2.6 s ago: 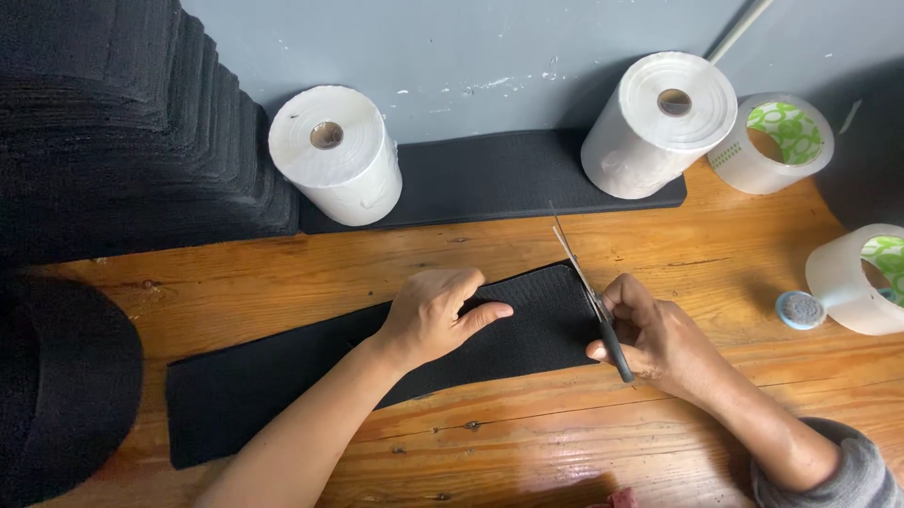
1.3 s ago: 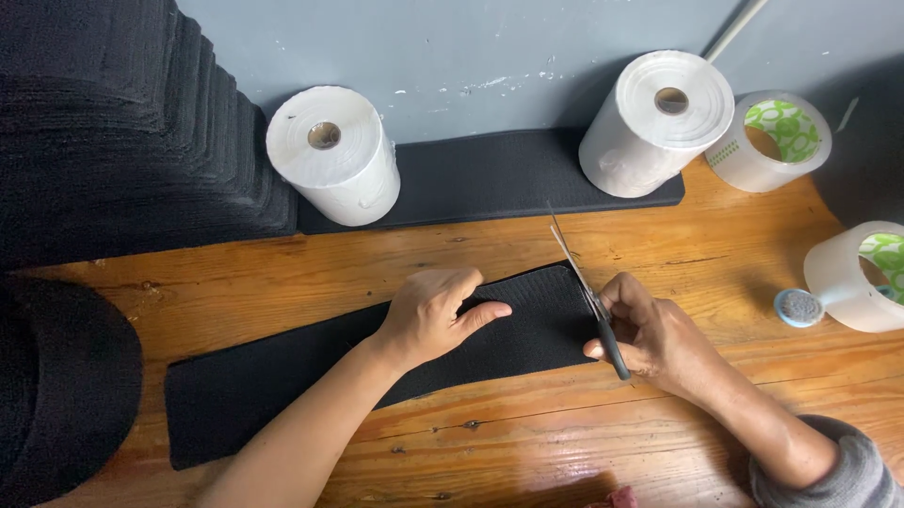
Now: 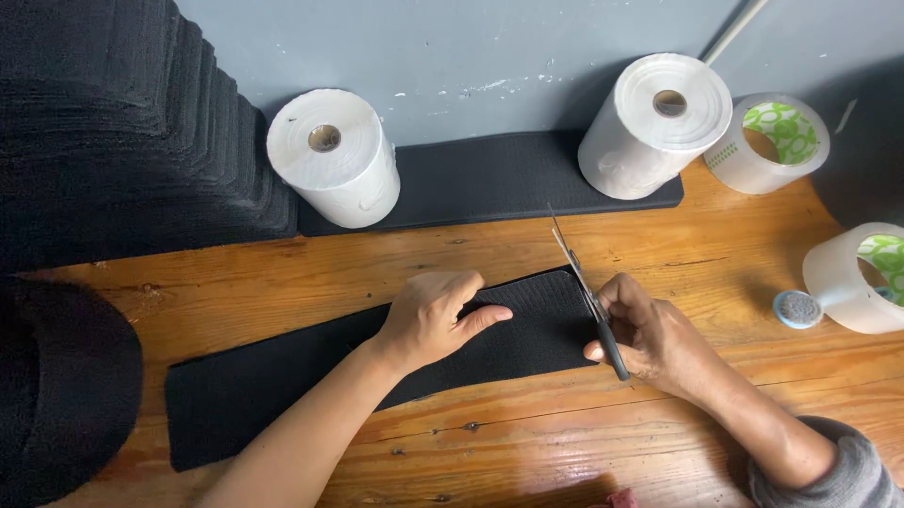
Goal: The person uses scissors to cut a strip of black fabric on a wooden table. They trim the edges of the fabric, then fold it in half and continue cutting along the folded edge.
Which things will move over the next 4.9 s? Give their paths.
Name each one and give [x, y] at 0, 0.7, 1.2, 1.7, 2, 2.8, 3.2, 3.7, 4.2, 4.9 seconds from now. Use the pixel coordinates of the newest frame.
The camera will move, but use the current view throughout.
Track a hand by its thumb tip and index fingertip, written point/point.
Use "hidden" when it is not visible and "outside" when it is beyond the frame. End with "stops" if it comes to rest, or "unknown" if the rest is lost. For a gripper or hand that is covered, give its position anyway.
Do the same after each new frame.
black-handled scissors: [590, 301] [590, 302] [590, 301] [588, 302] [589, 302] [590, 300] [629, 292] [614, 281] [596, 290] [597, 312]
black fabric strip: [388, 358] [389, 359] [391, 358] [391, 359] [391, 359] [392, 359] [395, 357] [390, 357] [376, 353] [370, 349]
left hand: [507, 310]/[471, 308] [507, 310]/[470, 308] [511, 312]/[470, 310] [509, 311]/[470, 309] [509, 310]/[470, 309] [510, 313]/[470, 312] [504, 309]/[462, 303] [502, 295]/[462, 297] [485, 278]/[447, 283] [470, 272]/[425, 281]
right hand: [586, 351]/[605, 323] [585, 353]/[605, 322] [585, 351]/[602, 321] [584, 351]/[602, 322] [585, 348]/[603, 321] [587, 347]/[604, 321] [626, 332]/[640, 317] [594, 328]/[601, 303] [592, 336]/[590, 324] [599, 364]/[610, 345]

